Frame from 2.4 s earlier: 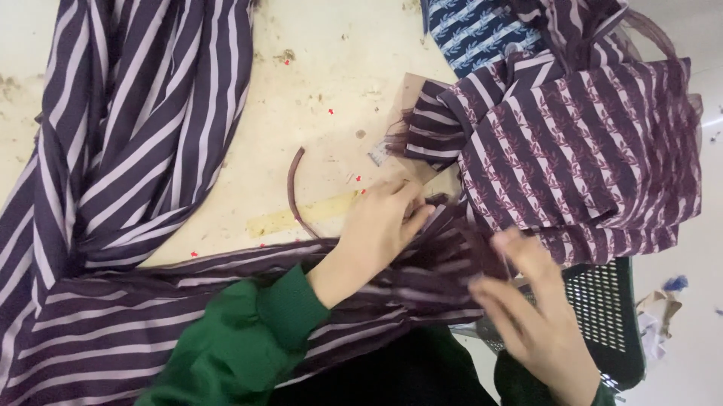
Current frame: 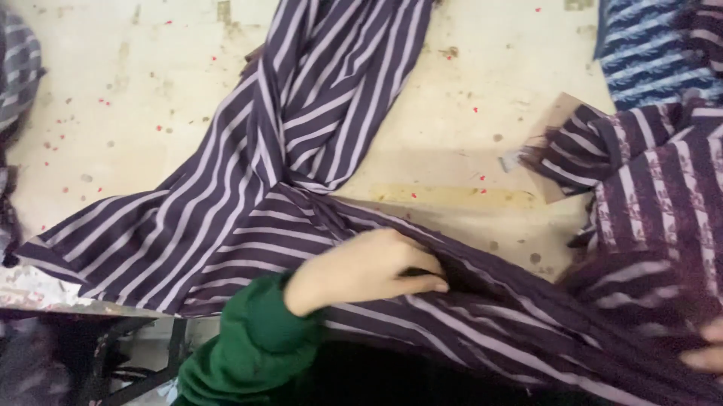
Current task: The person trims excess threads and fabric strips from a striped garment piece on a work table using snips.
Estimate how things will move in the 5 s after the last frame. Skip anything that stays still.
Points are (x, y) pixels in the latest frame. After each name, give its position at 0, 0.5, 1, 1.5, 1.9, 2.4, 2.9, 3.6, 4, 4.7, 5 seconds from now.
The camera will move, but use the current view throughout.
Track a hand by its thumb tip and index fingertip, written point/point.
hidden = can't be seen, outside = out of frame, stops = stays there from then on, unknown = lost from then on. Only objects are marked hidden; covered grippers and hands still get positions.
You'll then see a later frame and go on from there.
purple striped garment with ties: (316, 226) (316, 220) (311, 218) (317, 211) (328, 192) (319, 178) (315, 183) (308, 191) (308, 195) (304, 199) (301, 198)
left hand: (448, 283)/(441, 282) (329, 215)/(330, 218) (313, 225)/(293, 217) (288, 217)/(280, 218) (296, 189)/(319, 182) (371, 185)/(370, 159) (359, 190)/(362, 173) (355, 178)/(356, 169) (354, 248)/(357, 233) (312, 231)/(303, 212) (299, 232)/(292, 220)

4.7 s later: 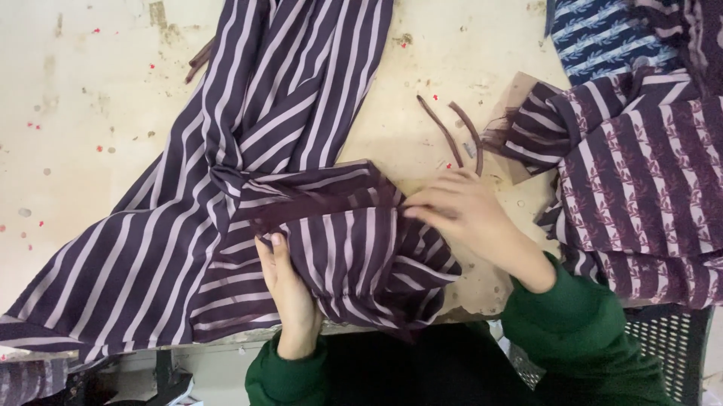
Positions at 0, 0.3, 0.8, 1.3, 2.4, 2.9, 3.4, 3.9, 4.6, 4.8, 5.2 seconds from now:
purple striped garment with ties: (260, 203) (257, 203) (259, 204) (253, 206) (251, 201) (251, 200) (244, 204) stops
left hand: (272, 236)/(263, 216) (258, 239)/(253, 226) (264, 243)/(258, 232) (241, 236)/(232, 245) (387, 280)/(393, 237) (383, 261)/(392, 236) (344, 284)/(344, 274) (343, 278)/(340, 277) (321, 303)/(313, 283) (323, 307)/(311, 300) (298, 300)/(284, 303)
right hand: (410, 217)/(401, 208) (554, 176)/(552, 162) (404, 231)/(391, 200) (450, 272)/(442, 259) (418, 244)/(412, 240) (421, 206)/(430, 225) (492, 213)/(493, 223) (434, 270)/(408, 247) (370, 324)/(373, 296) (363, 291)/(377, 283) (347, 260)/(338, 254)

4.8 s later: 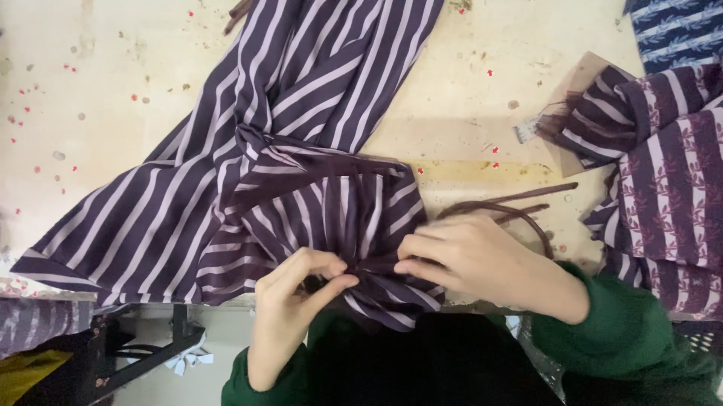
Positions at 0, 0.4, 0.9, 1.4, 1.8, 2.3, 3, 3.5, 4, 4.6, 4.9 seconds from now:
purple striped garment with ties: (280, 167) (286, 170) (281, 169) (278, 167) (277, 168) (277, 169) (277, 168) (267, 170) (260, 184) (264, 179) (268, 177)
left hand: (354, 281)/(344, 272) (329, 271)/(315, 272) (331, 260)/(312, 250) (330, 264)/(320, 261) (347, 262)/(326, 260) (352, 264)/(339, 260) (368, 253)/(370, 240) (363, 254)/(373, 251) (395, 251)/(394, 242) (377, 244)/(391, 226) (411, 249)/(407, 241)
right hand: (398, 270)/(412, 263) (389, 235)/(377, 228) (359, 258)/(357, 240) (360, 238)/(351, 241) (359, 265)/(347, 245) (365, 268)/(350, 229) (379, 259)/(373, 232) (481, 361)/(495, 346) (616, 196)/(658, 150) (416, 230)/(430, 241) (423, 245)/(445, 248)

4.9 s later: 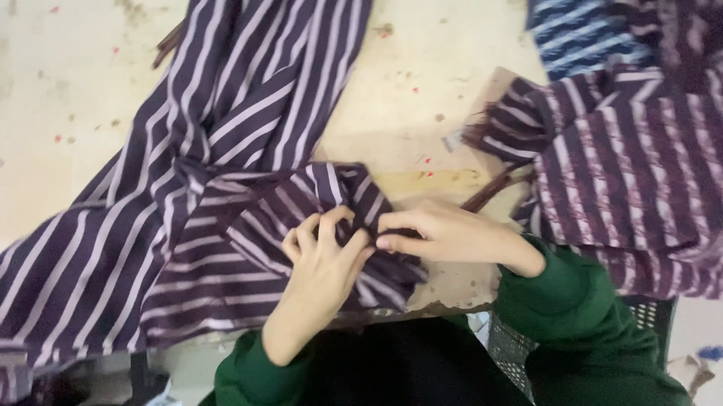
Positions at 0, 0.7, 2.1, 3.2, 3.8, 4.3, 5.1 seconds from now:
purple striped garment with ties: (220, 197) (263, 148) (273, 151) (274, 152) (287, 150) stops
left hand: (370, 252)/(365, 245) (325, 280)/(322, 283) (320, 274)/(316, 275) (316, 268)/(312, 271) (334, 266)/(322, 243) (469, 260)/(474, 247) (459, 244)/(475, 241)
right hand: (379, 246)/(400, 247) (592, 247)/(588, 224) (422, 277)/(425, 226) (525, 248)/(519, 241) (528, 246)/(522, 233) (484, 252)/(486, 251) (482, 258)/(480, 248)

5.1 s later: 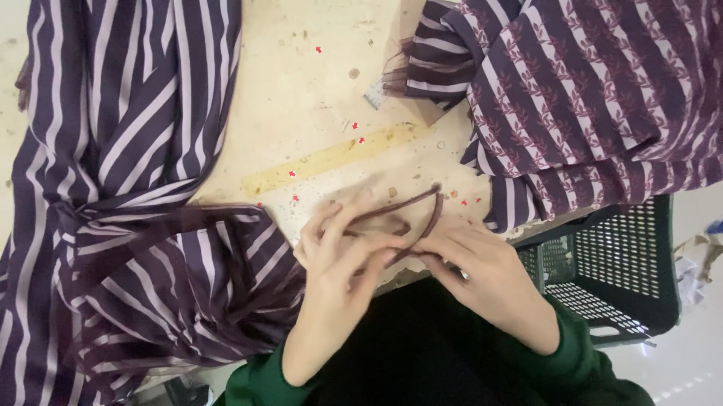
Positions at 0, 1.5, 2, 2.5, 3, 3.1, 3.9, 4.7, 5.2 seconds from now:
purple striped garment with ties: (136, 209) (121, 211) (123, 207) (113, 215) (111, 217) (112, 217) (110, 218) stops
left hand: (387, 251)/(400, 245) (380, 269)/(377, 269) (383, 268)/(380, 268) (382, 262)/(383, 270) (388, 261)/(382, 265) (387, 263)/(375, 260) (373, 258)/(369, 258) (382, 258)/(376, 257) (379, 259)/(376, 248)
right hand: (419, 256)/(413, 247) (479, 184)/(470, 207) (417, 205)/(418, 219) (398, 227)/(397, 234) (383, 236)/(385, 242) (388, 232)/(385, 237) (410, 232)/(391, 226) (388, 236)/(387, 243) (385, 240)/(382, 244)

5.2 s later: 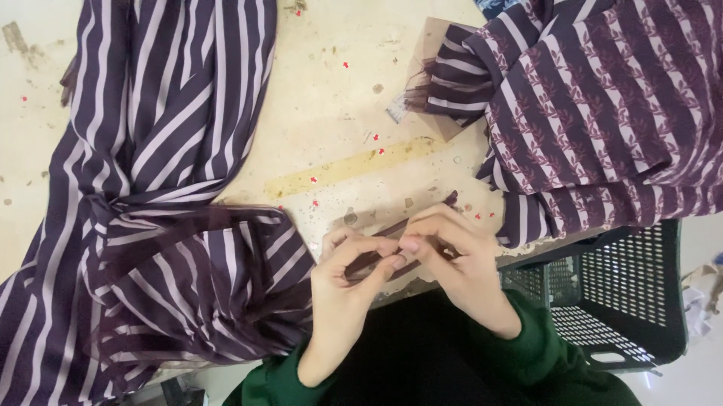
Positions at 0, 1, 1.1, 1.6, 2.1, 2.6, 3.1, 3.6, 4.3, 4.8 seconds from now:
purple striped garment with ties: (156, 208) (145, 213) stops
left hand: (399, 260)/(396, 249) (399, 270)/(384, 270) (397, 268)/(382, 273) (392, 265)/(375, 266) (365, 259)/(368, 265) (382, 275)/(356, 245) (374, 269)/(342, 262) (364, 266)/(358, 254) (379, 270)/(372, 267) (381, 265)/(374, 268)
right hand: (408, 241)/(404, 246) (422, 245)/(413, 264) (382, 267)/(383, 258) (384, 259)/(385, 264) (374, 270)/(381, 273) (430, 244)/(423, 241) (395, 256)/(383, 254) (391, 240)/(384, 249) (400, 240)/(391, 257) (381, 252)/(384, 259)

